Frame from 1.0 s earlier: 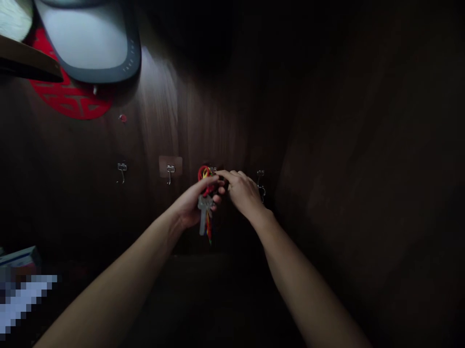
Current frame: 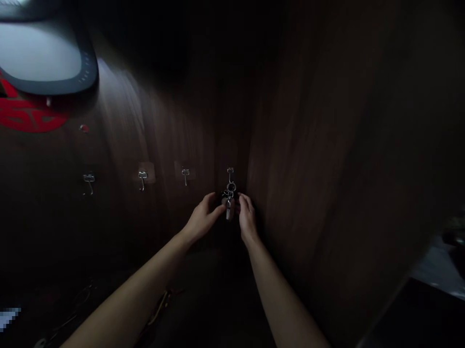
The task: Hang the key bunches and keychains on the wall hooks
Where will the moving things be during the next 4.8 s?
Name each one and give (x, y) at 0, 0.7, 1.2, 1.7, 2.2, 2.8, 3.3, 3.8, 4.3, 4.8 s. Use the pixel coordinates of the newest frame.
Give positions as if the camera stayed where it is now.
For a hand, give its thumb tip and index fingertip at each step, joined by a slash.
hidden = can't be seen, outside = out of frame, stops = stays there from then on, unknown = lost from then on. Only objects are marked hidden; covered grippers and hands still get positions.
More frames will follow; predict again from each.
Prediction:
key bunch with red and yellow cords: (160, 307) (160, 307) (160, 307) (160, 307) (160, 307) (101, 330) (87, 347) stops
key bunch with black and grey fobs: (230, 203) (231, 202) (224, 199) (224, 194) (198, 260) (142, 322) (134, 325) (137, 323) stops
bunch of small round-headed silver keys: hidden hidden hidden hidden hidden (69, 345) (69, 344) (86, 331) stops
left hand: (224, 208)/(218, 195) (242, 193)/(238, 193) (237, 196)/(233, 194) (242, 186)/(234, 190) (207, 248)/(205, 252) outside/(142, 328) outside outside outside outside
right hand: (242, 197)/(237, 193) (246, 191)/(238, 187) (243, 186)/(231, 172) (243, 188)/(230, 172) (243, 192)/(231, 174) (155, 316)/(150, 304) (133, 311)/(124, 304) (143, 298)/(140, 296) (146, 295)/(146, 293) (147, 301)/(150, 320)

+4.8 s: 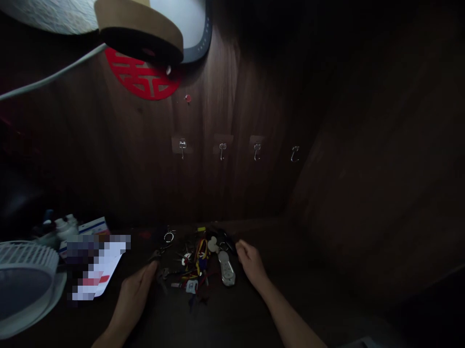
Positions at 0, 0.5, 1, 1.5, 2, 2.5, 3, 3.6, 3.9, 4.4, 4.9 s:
key bunch with red and yellow cords: (200, 263) (200, 263) (200, 263) (200, 263) (193, 268) (195, 264) (215, 247) (211, 239) stops
key bunch with black and grey fobs: (224, 260) (224, 260) (224, 260) (224, 260) (223, 254) (230, 240) (255, 246) (251, 242) stops
blue fob on small ring: hidden hidden hidden hidden hidden hidden hidden hidden hidden (174, 198) (179, 170)
left hand: (158, 265)/(156, 283) (165, 274)/(153, 298) (125, 278)/(161, 302) (93, 252)/(124, 277) (149, 231)/(156, 228) (158, 246)/(158, 225) (168, 253)/(176, 248) (166, 228)/(169, 226) (166, 224)/(168, 228) (171, 188)/(173, 189) (179, 155)/(180, 158)
right hand: (236, 244)/(240, 257) (229, 256)/(241, 269) (280, 229)/(267, 264) (262, 214)/(249, 245) (196, 254)/(192, 248) (202, 253)/(197, 250) (227, 235)/(226, 233) (227, 232)/(223, 232) (225, 234)/(221, 236) (223, 238)/(219, 241) (223, 239)/(218, 241)

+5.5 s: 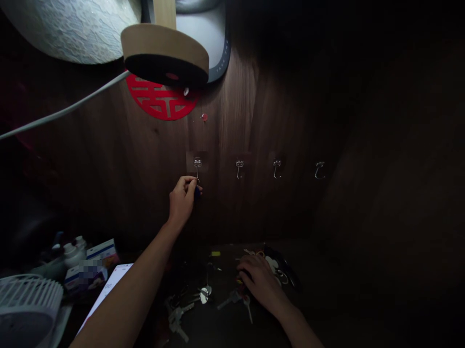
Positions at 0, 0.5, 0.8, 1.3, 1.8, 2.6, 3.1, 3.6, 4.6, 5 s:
blue fob keychain with metal clip: hidden hidden hidden hidden (171, 280) (185, 277) (197, 276) (199, 275) (196, 280) (195, 282)
left hand: (196, 181)/(197, 181) (180, 214)/(183, 211) (165, 250)/(168, 245) (174, 282)/(185, 271) (172, 282)/(178, 273) (181, 273)/(185, 273) (183, 275)/(192, 270) (185, 281)/(195, 269) (190, 278)/(199, 275) (198, 284)/(201, 287)
right hand: (243, 271)/(237, 272) (242, 272)/(237, 273) (241, 273)/(236, 272) (242, 269)/(236, 270) (216, 291)/(205, 289) (190, 281)/(186, 264) (204, 264)/(201, 264) (208, 265)/(208, 259) (208, 264)/(210, 268) (200, 273)/(204, 279)

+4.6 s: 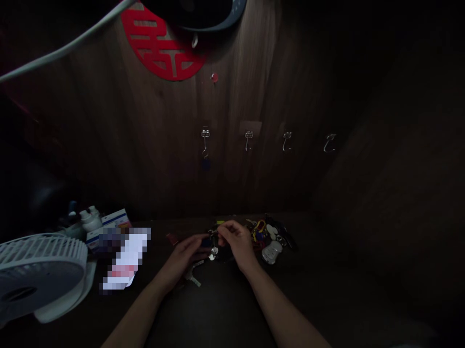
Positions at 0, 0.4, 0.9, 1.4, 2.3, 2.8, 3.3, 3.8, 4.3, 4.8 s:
blue fob keychain with metal clip: (207, 241) (207, 242) (204, 229) (201, 186) (215, 163) (210, 171) (206, 168) (204, 163) stops
left hand: (202, 238)/(209, 237) (210, 243)/(212, 246) (205, 227)/(208, 231) (205, 176)/(205, 180) (217, 155)/(216, 159) (209, 163)/(212, 166) (205, 180)/(207, 179) (187, 206)/(189, 204) (165, 236)/(168, 232) (182, 264)/(186, 254)
right hand: (218, 227)/(220, 231) (211, 234)/(214, 239) (225, 223)/(218, 232) (225, 223)/(219, 232) (223, 225)/(218, 234) (223, 225)/(218, 234) (221, 227)/(216, 235) (220, 228)/(215, 235) (217, 230)/(213, 239) (210, 245)/(208, 253)

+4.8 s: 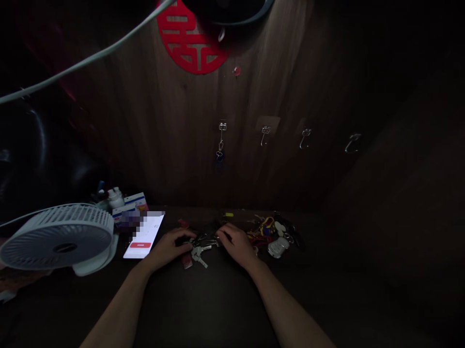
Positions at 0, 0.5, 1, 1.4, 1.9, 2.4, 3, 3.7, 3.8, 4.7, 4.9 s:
key bunch with reddish-brown tag: (195, 256) (196, 252) (195, 248) (199, 245) (200, 246) (201, 249) (203, 235) (208, 197) (210, 191) (219, 168) (219, 169)
left hand: (193, 245)/(197, 237) (196, 240)/(198, 242) (192, 224)/(190, 229) (197, 227)/(194, 232) (204, 236)/(209, 229) (209, 239)/(210, 240) (205, 224)/(206, 229) (213, 182)/(213, 184) (217, 177)/(218, 179) (226, 151)/(226, 155) (220, 155)/(225, 159)
right hand: (219, 232)/(217, 238) (214, 238)/(211, 243) (213, 239)/(208, 238) (210, 236)/(204, 234) (215, 228)/(216, 235) (212, 230)/(215, 238) (228, 219)/(223, 229) (231, 218)/(225, 228) stops

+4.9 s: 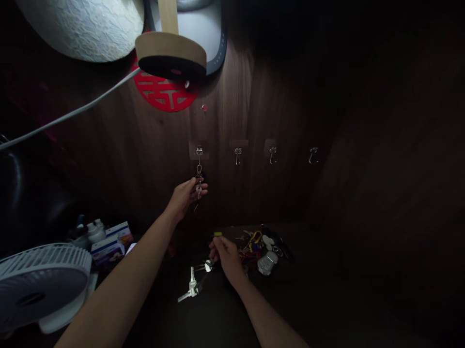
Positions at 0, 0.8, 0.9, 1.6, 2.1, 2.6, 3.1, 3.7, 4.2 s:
left hand: (197, 178)/(203, 181) (197, 202)/(198, 198) (196, 204)/(197, 200) (185, 234)/(186, 229) (157, 249)/(160, 244) (162, 259)/(164, 242) (171, 262)/(172, 246) (190, 261)/(191, 252) (185, 260)/(189, 261)
right hand: (215, 236)/(211, 248) (214, 238)/(211, 250) (213, 238)/(211, 250) (212, 239)/(210, 251) (210, 242)/(208, 254) (211, 244)/(210, 256) (210, 245)/(209, 256) (208, 247)/(206, 258) (204, 254)/(200, 257)

